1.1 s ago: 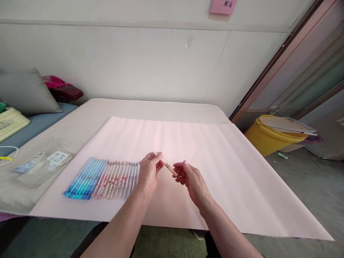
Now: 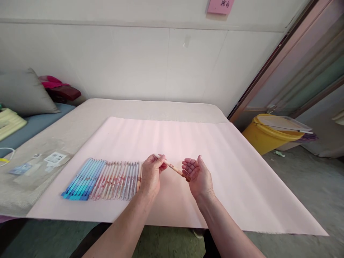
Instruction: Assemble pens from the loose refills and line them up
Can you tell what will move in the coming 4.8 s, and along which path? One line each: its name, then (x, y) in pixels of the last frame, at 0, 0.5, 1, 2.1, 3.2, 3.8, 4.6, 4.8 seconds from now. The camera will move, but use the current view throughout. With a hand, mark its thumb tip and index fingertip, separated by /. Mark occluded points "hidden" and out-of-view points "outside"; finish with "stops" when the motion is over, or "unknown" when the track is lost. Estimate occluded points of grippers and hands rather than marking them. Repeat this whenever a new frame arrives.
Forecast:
peach and white pen barrel: (171, 166) (171, 166) (171, 167) (167, 162) (170, 164) (176, 172) (168, 163) (167, 163)
left hand: (166, 157)/(165, 161) (166, 156)/(166, 161) (168, 158)/(169, 162) (166, 157)/(167, 157) (171, 159)/(173, 161) (171, 160)/(173, 163) (162, 154)/(162, 156) (163, 156)/(161, 157)
right hand: (199, 156)/(188, 161) (199, 156)/(187, 161) (192, 158)/(184, 163) (172, 167)/(171, 175) (176, 168)/(174, 176) (194, 159)/(184, 164) (185, 161)/(179, 166) (171, 171)/(171, 169)

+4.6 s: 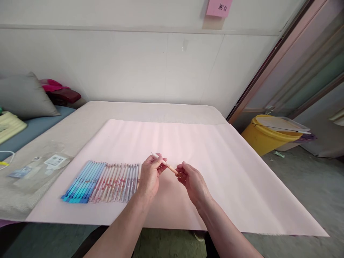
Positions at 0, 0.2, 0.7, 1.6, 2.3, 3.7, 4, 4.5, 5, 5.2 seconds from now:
left hand: (161, 156)/(161, 157) (162, 157)/(161, 159) (168, 161)/(168, 161) (163, 158)/(165, 161) (156, 153)/(158, 154) (169, 160)/(167, 164) (165, 159)/(167, 159) (164, 158)/(161, 162) (161, 156)/(163, 155) (162, 156)/(162, 156)
right hand: (185, 162)/(179, 168) (171, 172)/(171, 171) (174, 169)/(172, 177) (175, 168)/(171, 175) (179, 165)/(171, 172) (169, 174)/(170, 183) (169, 172)/(170, 183) (167, 177)/(166, 179) (174, 168)/(167, 171) (171, 174)/(168, 170)

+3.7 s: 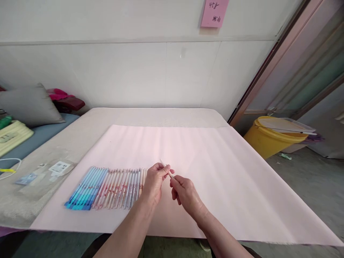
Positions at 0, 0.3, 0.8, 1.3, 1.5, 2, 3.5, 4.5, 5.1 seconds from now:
left hand: (171, 165)/(169, 169) (167, 164)/(169, 164) (165, 163)/(163, 168) (163, 162)/(165, 160) (163, 161)/(164, 161) (164, 162)/(163, 159) (164, 164)/(160, 157) (169, 167)/(169, 162) (167, 165)/(165, 161)
right hand: (171, 180)/(172, 189) (171, 178)/(172, 188) (169, 182)/(168, 185) (176, 174)/(169, 176) (172, 179)/(170, 175) (176, 176)/(171, 176) (174, 176)/(170, 178) (171, 178)/(170, 186) (170, 180)/(171, 186)

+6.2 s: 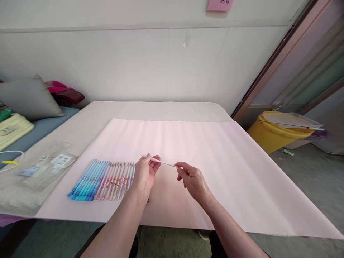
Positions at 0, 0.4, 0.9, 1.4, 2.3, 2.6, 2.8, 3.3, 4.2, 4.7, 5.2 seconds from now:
peach and white pen barrel: (152, 158) (147, 158) (161, 163) (177, 179) (168, 160) (188, 143) (194, 133) (192, 129) (193, 129) (191, 129) (189, 128)
thin white pen refill: (169, 164) (170, 159) (163, 162) (175, 173) (166, 161) (187, 145) (193, 135) (192, 134) (193, 131) (191, 131) hidden
left hand: (152, 154)/(151, 156) (147, 155)/(147, 155) (162, 159)/(160, 158) (178, 172)/(177, 171) (175, 164)/(174, 167) (172, 166)/(171, 166) (175, 167)/(174, 168) (175, 169)/(173, 171) (170, 167)/(170, 169) (169, 166)/(169, 168) (168, 165)/(168, 167)
right hand: (180, 168)/(174, 166) (185, 164)/(180, 162) (176, 172)/(172, 170) (179, 166)/(178, 167) (174, 167)/(169, 166) (192, 149)/(187, 146) (198, 137)/(194, 135) (196, 130)/(193, 129) (202, 133)/(198, 133) (196, 132)/(194, 131) (195, 131)/(189, 129)

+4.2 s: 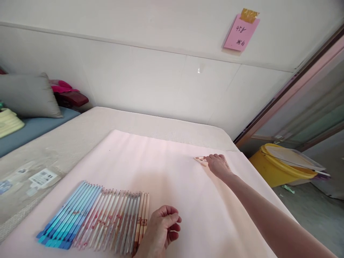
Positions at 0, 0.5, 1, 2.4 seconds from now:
peach and white pen barrel: (202, 158) (199, 158) (196, 155) (211, 162)
thin white pen refill: (202, 161) (199, 160) hidden (214, 165)
left hand: (179, 214)/(177, 214) (177, 212)/(176, 212) (177, 211)/(175, 211) (192, 255)/(193, 248)
right hand: (210, 163)/(204, 161) (203, 161)/(201, 159) (202, 158)/(196, 155) (184, 221)/(185, 201)

